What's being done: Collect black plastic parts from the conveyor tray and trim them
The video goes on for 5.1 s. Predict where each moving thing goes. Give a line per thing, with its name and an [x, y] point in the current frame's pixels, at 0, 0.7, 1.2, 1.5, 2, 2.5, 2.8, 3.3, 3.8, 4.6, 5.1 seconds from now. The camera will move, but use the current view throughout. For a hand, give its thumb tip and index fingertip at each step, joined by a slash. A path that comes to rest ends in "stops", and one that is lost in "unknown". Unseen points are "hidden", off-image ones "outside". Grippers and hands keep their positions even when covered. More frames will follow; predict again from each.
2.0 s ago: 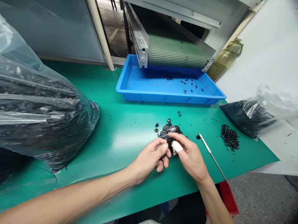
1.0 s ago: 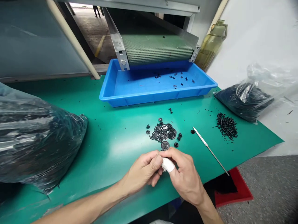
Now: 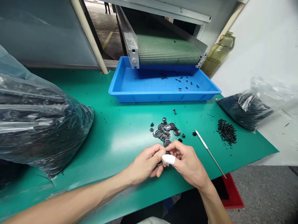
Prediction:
handful of black plastic discs: [160, 162] [157, 156] [158, 156] [158, 158] [158, 161] [157, 152] [159, 160] [159, 161] [157, 160] [156, 157] [157, 157]
left hand: [167, 149]/[165, 161] [164, 143]/[162, 156] [166, 141]/[167, 147] [166, 141]/[165, 156] [167, 145]/[165, 158] [161, 138]/[165, 145] [168, 146]/[165, 153] [170, 147]/[164, 156] [167, 143]/[163, 153] [167, 143]/[162, 151] [167, 142]/[164, 150]
right hand: [165, 157]/[166, 156] [182, 133]/[178, 132] [177, 141]/[170, 133] [167, 148]/[163, 146] [172, 146]/[167, 150] [177, 130]/[176, 131] [172, 155]/[169, 156] [170, 154]/[166, 150] [170, 154]/[165, 140] [171, 151]/[165, 142] [170, 149]/[168, 145]

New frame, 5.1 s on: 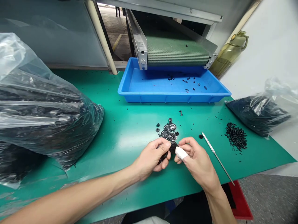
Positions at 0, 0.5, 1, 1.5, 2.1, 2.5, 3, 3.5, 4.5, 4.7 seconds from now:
handful of black plastic discs: [163, 156] [155, 144] [158, 149] [167, 166] [164, 159] [158, 151] [164, 159] [164, 158] [160, 155] [163, 158]
left hand: [173, 142]/[169, 150] [160, 132]/[164, 132] [167, 137]/[169, 139] [178, 154]/[170, 168] [175, 149]/[171, 156] [165, 136]/[168, 142] [174, 143]/[173, 153] [173, 143]/[172, 156] [171, 141]/[171, 144] [171, 142]/[172, 148]
right hand: [176, 150]/[174, 145] [182, 148]/[172, 146] [184, 146]/[175, 147] [180, 163]/[176, 159] [178, 143]/[173, 142] [183, 141]/[174, 135] [179, 143]/[174, 138] [174, 148]/[169, 144] [183, 125]/[178, 126] [176, 140]/[171, 136]

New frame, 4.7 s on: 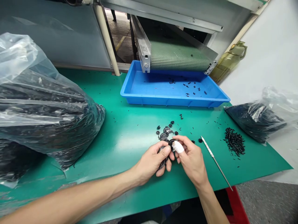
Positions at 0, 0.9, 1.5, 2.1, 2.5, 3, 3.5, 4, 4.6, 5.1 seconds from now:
handful of black plastic discs: [163, 161] [161, 158] [166, 163] [160, 168] [160, 169] [161, 160] [169, 167] [190, 157] outside hidden
left hand: [172, 145]/[172, 152] [168, 148]/[172, 147] [175, 149]/[172, 157] [174, 159]/[168, 165] [170, 160]/[166, 169] [172, 146]/[174, 153] [183, 158]/[173, 167] [207, 150]/[188, 157] outside outside
right hand: [177, 143]/[172, 139] [176, 133]/[167, 129] [176, 150]/[173, 146] [174, 142]/[170, 146] [165, 136]/[162, 137] [180, 148]/[178, 142] [180, 160]/[176, 152] [196, 145]/[190, 139] [192, 148]/[190, 143] [199, 144]/[195, 143]

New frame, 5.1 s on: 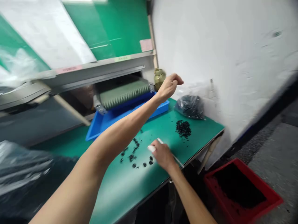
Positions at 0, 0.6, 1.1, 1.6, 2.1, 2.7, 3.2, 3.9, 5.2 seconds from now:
thin metal trimming knife: [171, 154] [160, 145] [161, 159] [157, 187] [154, 186] [148, 191] [160, 173] [150, 177] [157, 175]
small black plastic wheel: hidden hidden [146, 164] [146, 164] [146, 164] [146, 164] [149, 163] [132, 176] [131, 174]
left hand: [174, 86]/[181, 84] [147, 163]/[154, 161] [133, 172]/[137, 172] [133, 176]/[136, 174] [133, 178]/[134, 175] [133, 174]/[131, 176] [132, 171]/[136, 171] [131, 172]/[135, 173] [133, 176]/[136, 174]
right hand: [152, 148]/[151, 148] [165, 146]/[162, 143] [160, 158]/[155, 152] [147, 181]/[140, 180] [143, 181]/[137, 180] [137, 180]/[134, 182] [151, 166]/[150, 165] [143, 176]/[139, 174] [143, 177]/[139, 178]

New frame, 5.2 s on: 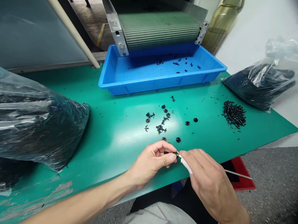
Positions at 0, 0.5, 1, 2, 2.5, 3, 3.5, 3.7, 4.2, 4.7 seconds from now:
thin metal trimming knife: [214, 167] [200, 181] [198, 160] [209, 169] [213, 167] [189, 171] [201, 140] [195, 162] [211, 160] [211, 158]
small black plastic wheel: [178, 139] [178, 139] [178, 139] [174, 151] [174, 151] [170, 147] hidden hidden hidden hidden
small black plastic wheel: [188, 123] [188, 123] [188, 123] [188, 123] [188, 123] [188, 123] [184, 129] [175, 147] stops
left hand: [178, 156]/[176, 153] [179, 153]/[175, 151] [176, 150]/[173, 147] [177, 149]/[175, 148] [177, 150]/[175, 149] [174, 146]/[173, 145] [170, 141]/[174, 141] [173, 144]/[176, 145] [174, 145]/[176, 146] [175, 145]/[176, 148]
right hand: [191, 162]/[180, 158] [182, 160]/[174, 150] [188, 147]/[182, 138] [188, 159]/[176, 151] [188, 159]/[177, 150] [179, 152]/[171, 150] [189, 132]/[185, 132] [185, 152]/[175, 151] [188, 155]/[179, 155] [186, 154]/[176, 148]

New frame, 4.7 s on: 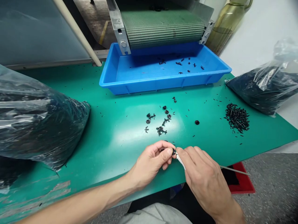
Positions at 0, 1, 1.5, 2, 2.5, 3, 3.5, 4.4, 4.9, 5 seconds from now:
thin metal trimming knife: [211, 164] [207, 147] [207, 170] [211, 166] [204, 177] [193, 161] [196, 169] [185, 180] [191, 156] [190, 144]
small black plastic wheel: [197, 122] [185, 136] [172, 152] [173, 156] hidden hidden hidden hidden hidden hidden
small black plastic wheel: [166, 142] [166, 142] [166, 142] [166, 142] [166, 142] [166, 143] [158, 149] [160, 149] hidden hidden
left hand: [175, 149]/[175, 151] [169, 141]/[172, 148] [171, 145]/[173, 149] [174, 149]/[173, 154] [156, 140]/[160, 142] [157, 141]/[162, 143] [160, 143]/[163, 146] [164, 147]/[165, 149] [155, 138]/[159, 141] [151, 135]/[154, 141]
right hand: [185, 158]/[176, 152] [196, 139]/[184, 134] [188, 162]/[175, 155] [184, 161]/[174, 158] [184, 155]/[177, 147] [176, 149]/[163, 142] [175, 159]/[164, 151] [171, 158]/[161, 157] [175, 140]/[168, 133] [174, 134]/[166, 129]

